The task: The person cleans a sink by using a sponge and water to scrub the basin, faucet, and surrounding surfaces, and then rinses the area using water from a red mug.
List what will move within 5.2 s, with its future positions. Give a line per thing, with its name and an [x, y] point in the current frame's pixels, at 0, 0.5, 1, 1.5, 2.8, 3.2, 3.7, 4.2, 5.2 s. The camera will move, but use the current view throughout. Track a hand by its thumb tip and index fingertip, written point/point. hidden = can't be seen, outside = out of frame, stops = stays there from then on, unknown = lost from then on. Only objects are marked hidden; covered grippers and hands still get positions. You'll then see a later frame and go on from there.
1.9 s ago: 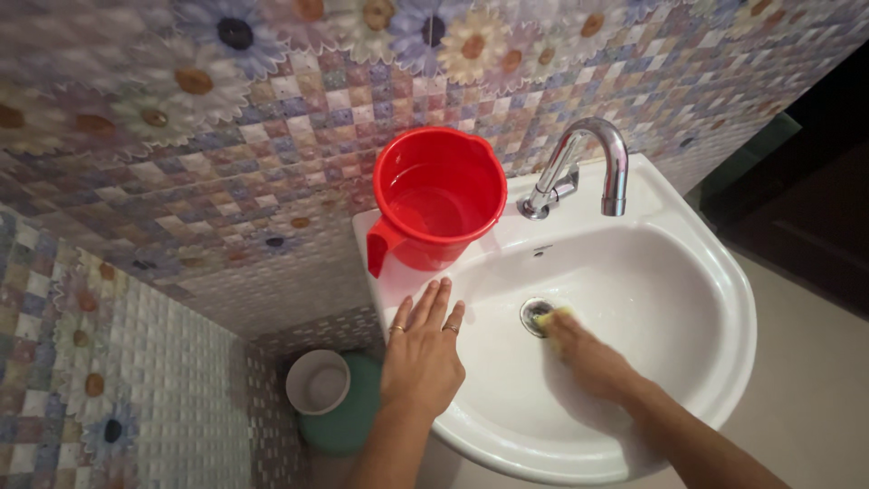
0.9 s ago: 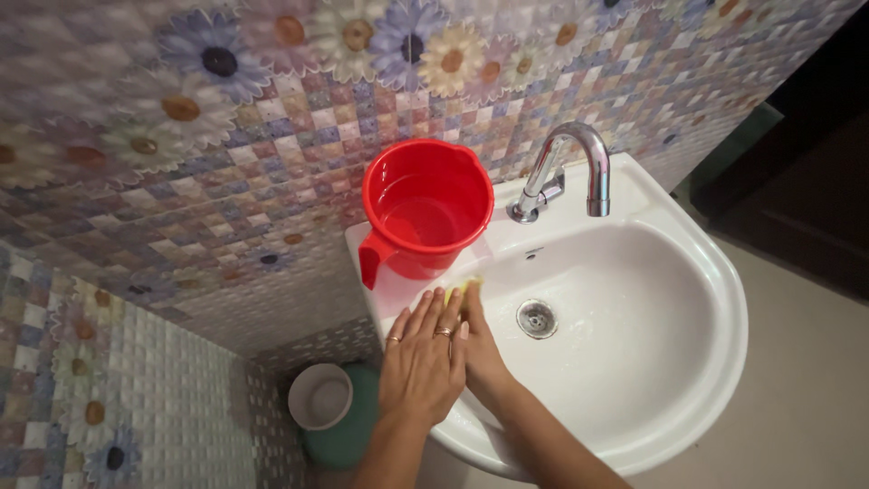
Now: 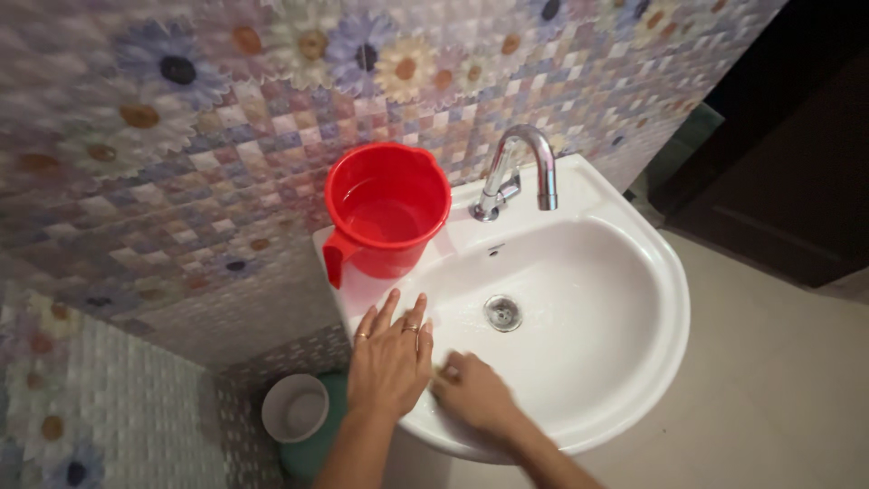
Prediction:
yellow and green sponge: [443, 378] [466, 368] [558, 343] [598, 319] [548, 291] [529, 350] [514, 315] [586, 216] [540, 187]
left hand: [429, 329]/[420, 298] [429, 335]/[422, 330] [426, 339]/[417, 337] [427, 350]/[418, 346] [512, 349]/[486, 330] [513, 347]/[487, 328] [510, 348]/[484, 325] [512, 307]/[489, 279] [494, 244]/[452, 215]
right hand: [444, 382]/[454, 376] [458, 401]/[465, 390] [549, 372]/[547, 347] [573, 358]/[561, 328] [572, 327]/[538, 296] [550, 374]/[516, 349] [542, 346]/[510, 325] [601, 248]/[586, 231] [536, 210]/[537, 187]

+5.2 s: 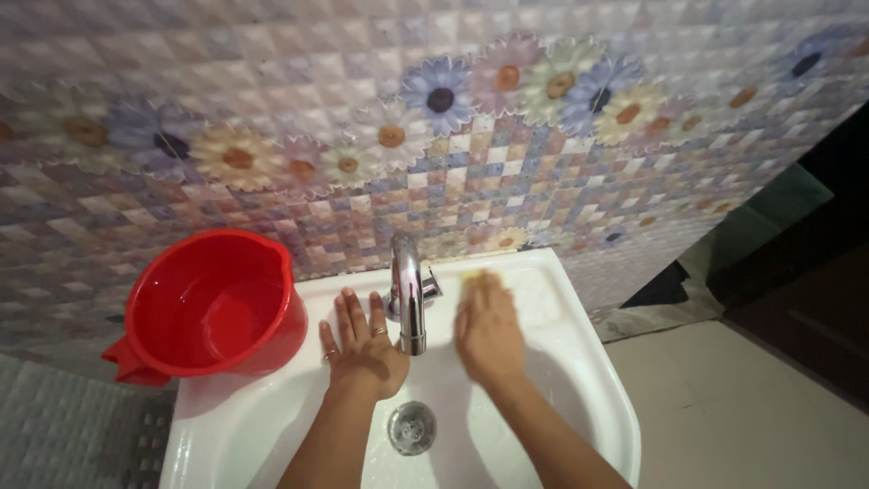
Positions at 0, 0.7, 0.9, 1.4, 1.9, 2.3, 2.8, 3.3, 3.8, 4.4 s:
yellow and green sponge: [478, 281] [448, 302] [473, 319] [453, 313] [489, 281] [525, 296] [513, 319] [451, 303] [476, 286] [456, 265]
right hand: [466, 308]/[476, 280] [436, 336]/[443, 303] [468, 350]/[470, 316] [449, 351]/[450, 313] [470, 304]/[482, 278] [512, 318]/[522, 290] [510, 342]/[510, 309] [438, 341]/[435, 306] [469, 312]/[470, 280] [460, 284]/[457, 262]

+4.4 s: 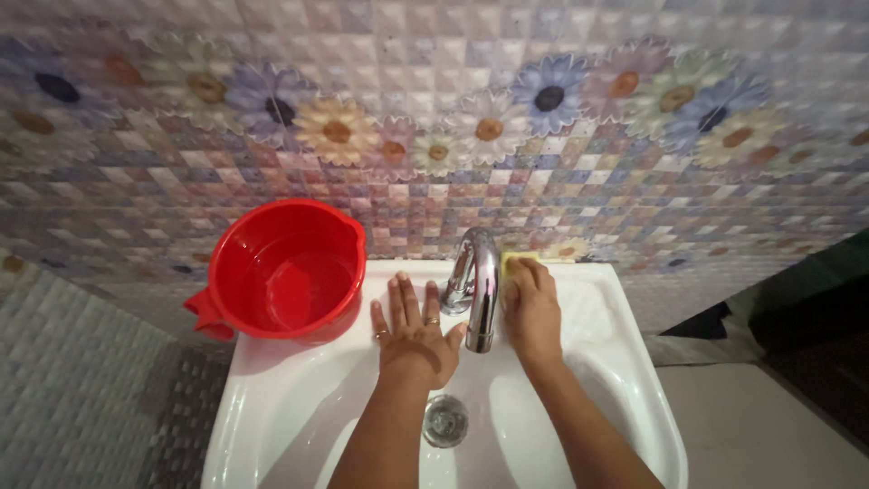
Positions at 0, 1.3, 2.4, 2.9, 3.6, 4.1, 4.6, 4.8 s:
red plastic mug: [288, 273] [288, 273] [287, 268] [428, 441] [432, 476] [453, 431] [461, 434] [461, 434]
yellow and green sponge: [517, 264] [504, 306] [420, 335] [441, 347] [467, 362] [412, 319] [417, 282] [360, 280]
left hand: [461, 325]/[428, 281] [458, 320]/[427, 277] [339, 320]/[325, 324] [431, 479]/[425, 458] outside outside/[421, 488] [291, 342]/[294, 316] [305, 326]/[318, 291]
right hand: [519, 284]/[519, 261] [494, 345]/[491, 313] [438, 348]/[424, 332] [460, 361]/[435, 364] [458, 367]/[451, 367] [406, 330]/[411, 314] [412, 296]/[428, 269] [368, 311]/[386, 279]

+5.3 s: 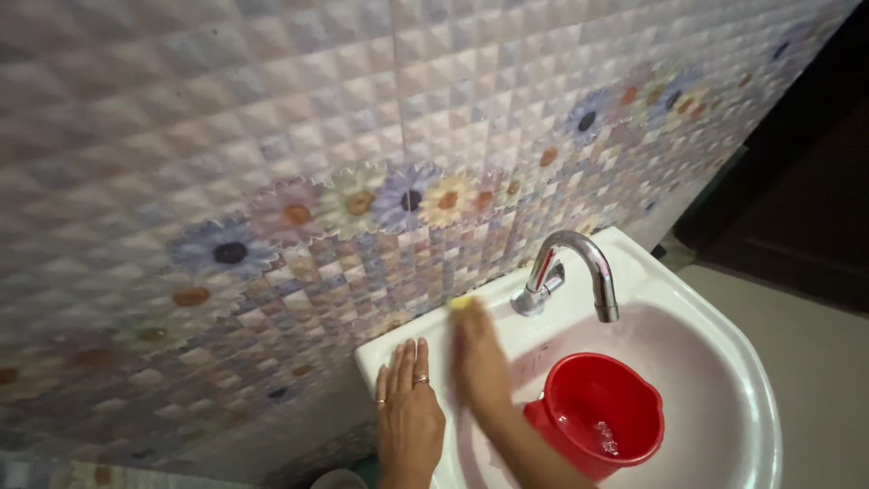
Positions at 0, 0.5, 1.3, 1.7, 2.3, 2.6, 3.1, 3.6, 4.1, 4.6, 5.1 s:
yellow and green sponge: [462, 306] [472, 288] [406, 361] [416, 342] [411, 341] [399, 372] [420, 377] [417, 368] [413, 362] outside outside
left hand: [420, 387]/[418, 341] [410, 382]/[404, 338] [406, 371]/[384, 335] [407, 371]/[386, 336] [411, 370]/[388, 335] [387, 377]/[356, 351] [372, 380]/[345, 360] [377, 374]/[364, 349] [394, 409]/[373, 379] [461, 488]/[424, 448] outside/[438, 450]
right hand: [464, 334]/[460, 305] [472, 322]/[470, 284] [414, 400]/[402, 362] [420, 381]/[408, 355] [405, 390]/[398, 355] [404, 431]/[386, 391] [430, 429]/[404, 386] [413, 427]/[399, 379] [397, 420]/[383, 378] outside outside

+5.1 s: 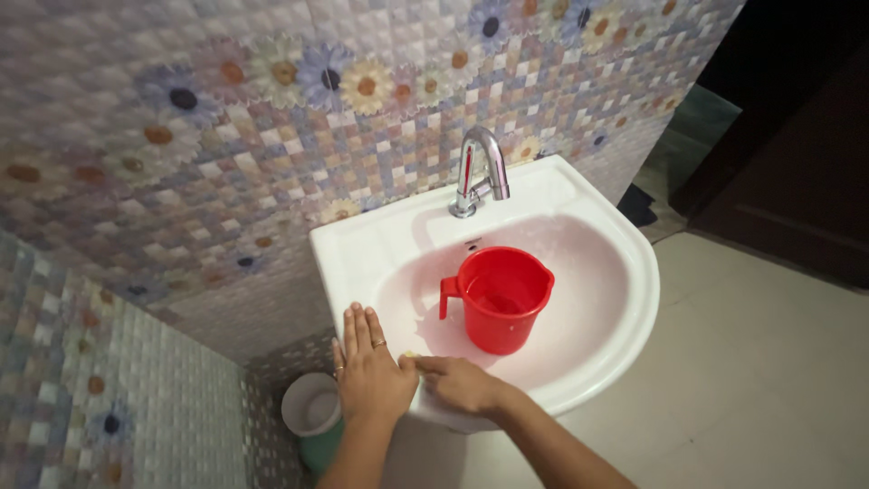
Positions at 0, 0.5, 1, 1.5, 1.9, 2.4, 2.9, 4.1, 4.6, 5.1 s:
red plastic mug: [502, 299] [502, 299] [502, 299] [502, 299] [502, 299] [506, 298] [493, 278] [401, 203] stops
yellow and green sponge: [410, 359] [409, 357] [398, 274] [418, 226] [412, 230] [413, 320] [458, 357] [448, 319] [433, 315] [428, 312]
left hand: [400, 355]/[363, 307] [387, 311]/[368, 273] [374, 268]/[366, 246] [374, 266]/[363, 240] [368, 260]/[364, 239] [475, 282]/[464, 288] [456, 267]/[464, 267] [358, 194]/[333, 181] [410, 317]/[432, 298] [395, 305]/[422, 273]
right hand: [440, 382]/[421, 362] [418, 373]/[403, 353] [381, 307]/[379, 273] [403, 263]/[404, 229] [405, 262]/[407, 233] [413, 330]/[417, 325] [453, 362]/[459, 363] [453, 338]/[450, 334] [432, 334]/[421, 319] [429, 322]/[437, 307]

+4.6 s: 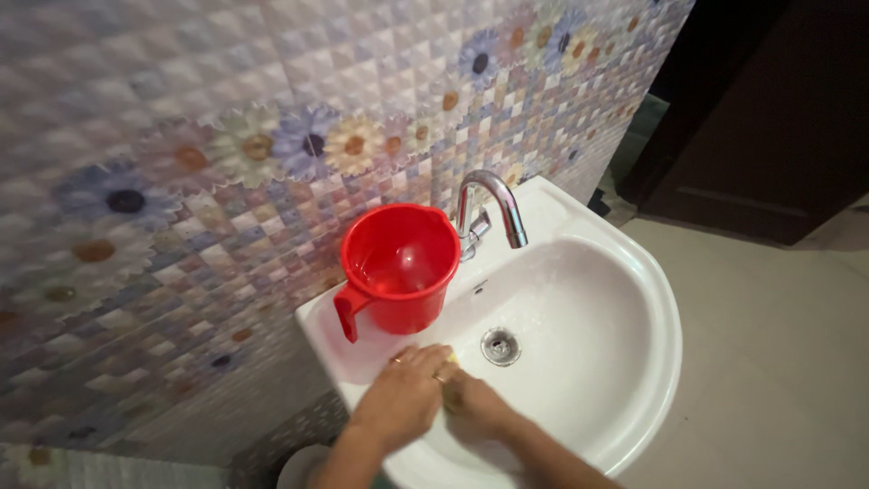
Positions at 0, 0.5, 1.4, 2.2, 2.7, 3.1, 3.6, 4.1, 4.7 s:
yellow and green sponge: [449, 369] [439, 363] [463, 311] [460, 360] [495, 382] [491, 411] [616, 342] hidden hidden
left hand: [436, 386]/[456, 358] [417, 375]/[437, 331] [416, 365]/[437, 332] [410, 366]/[433, 337] [408, 371]/[432, 339] [429, 412]/[435, 366] [505, 453]/[478, 418] [477, 452]/[410, 434] [438, 441]/[388, 404]
right hand: [453, 392]/[436, 376] [442, 375]/[446, 355] [454, 327]/[469, 307] [468, 370]/[464, 364] [506, 400]/[503, 391] [505, 421]/[499, 412] [627, 355]/[622, 342] [581, 414]/[586, 412] [489, 469]/[493, 462]

